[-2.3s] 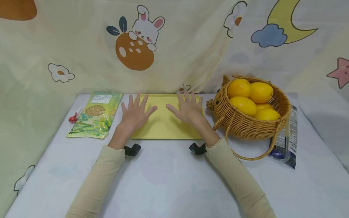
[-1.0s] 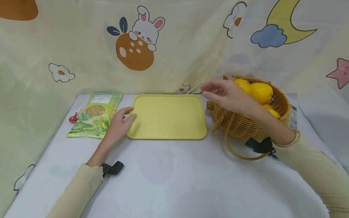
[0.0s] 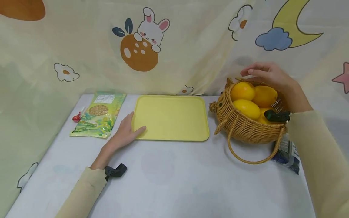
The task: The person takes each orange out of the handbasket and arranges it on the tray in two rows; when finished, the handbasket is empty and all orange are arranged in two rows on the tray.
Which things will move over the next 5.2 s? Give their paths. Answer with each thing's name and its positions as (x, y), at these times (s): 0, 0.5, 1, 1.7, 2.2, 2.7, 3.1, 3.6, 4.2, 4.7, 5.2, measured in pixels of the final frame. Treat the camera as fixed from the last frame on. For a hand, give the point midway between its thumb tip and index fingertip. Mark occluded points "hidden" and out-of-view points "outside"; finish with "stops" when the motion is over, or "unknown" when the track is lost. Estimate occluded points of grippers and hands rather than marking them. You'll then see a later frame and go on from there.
yellow-orange citrus fruit: (243, 91) (243, 91) (243, 91) (243, 93) (244, 93) (244, 93) (244, 93) (244, 93) (247, 91) (250, 87) (249, 88)
right hand: (248, 73) (246, 78) (244, 86) (241, 90) (241, 90) (241, 90) (242, 91) (241, 92) (246, 85) (254, 79) (252, 81)

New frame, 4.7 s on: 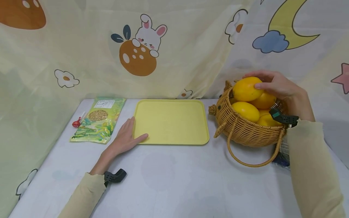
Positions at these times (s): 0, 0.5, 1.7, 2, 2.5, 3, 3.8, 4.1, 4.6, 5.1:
yellow-orange citrus fruit: (248, 89) (246, 90) (253, 92) (249, 80) (175, 73) (145, 90) (141, 100) stops
right hand: (252, 82) (250, 83) (249, 85) (245, 71) (168, 65) (140, 83) (139, 92) (136, 96) (134, 98) (133, 97)

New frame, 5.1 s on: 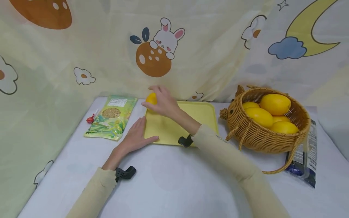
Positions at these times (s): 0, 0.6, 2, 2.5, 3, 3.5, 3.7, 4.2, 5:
yellow-orange citrus fruit: (259, 117) (259, 117) (259, 117) (259, 117) (259, 117) (259, 117) (259, 117) (259, 117) (257, 109)
right hand: (147, 97) (194, 132) (245, 110) (253, 82) (256, 87) (255, 100) (253, 107) (251, 113) (250, 104)

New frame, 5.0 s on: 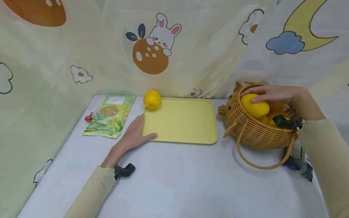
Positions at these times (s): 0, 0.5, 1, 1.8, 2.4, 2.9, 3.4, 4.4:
yellow-orange citrus fruit: (255, 105) (256, 101) (248, 73) (187, 86) (175, 92) (168, 97) (169, 99) (168, 100)
right hand: (248, 100) (252, 91) (251, 61) (191, 70) (171, 85) (165, 93) (166, 94) (169, 93)

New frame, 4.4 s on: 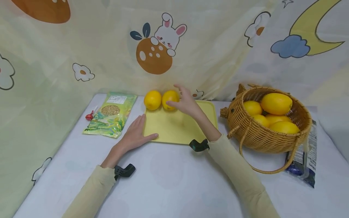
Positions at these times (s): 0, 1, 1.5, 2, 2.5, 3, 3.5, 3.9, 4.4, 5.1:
right hand: (172, 93) (175, 89) (176, 87) (175, 87) (178, 88) (237, 75) (273, 81) (270, 92) (262, 102) (263, 105)

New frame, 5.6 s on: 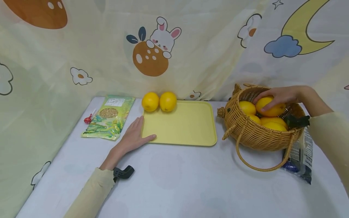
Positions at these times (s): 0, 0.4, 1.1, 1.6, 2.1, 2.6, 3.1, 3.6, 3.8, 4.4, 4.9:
yellow-orange citrus fruit: (270, 107) (268, 107) (268, 106) (263, 102) (263, 98) (268, 66) (223, 76) (195, 77) (193, 82) (187, 98) (187, 101)
right hand: (259, 106) (257, 105) (257, 102) (254, 96) (257, 91) (270, 52) (226, 60) (195, 66) (192, 73) (184, 91) (184, 94)

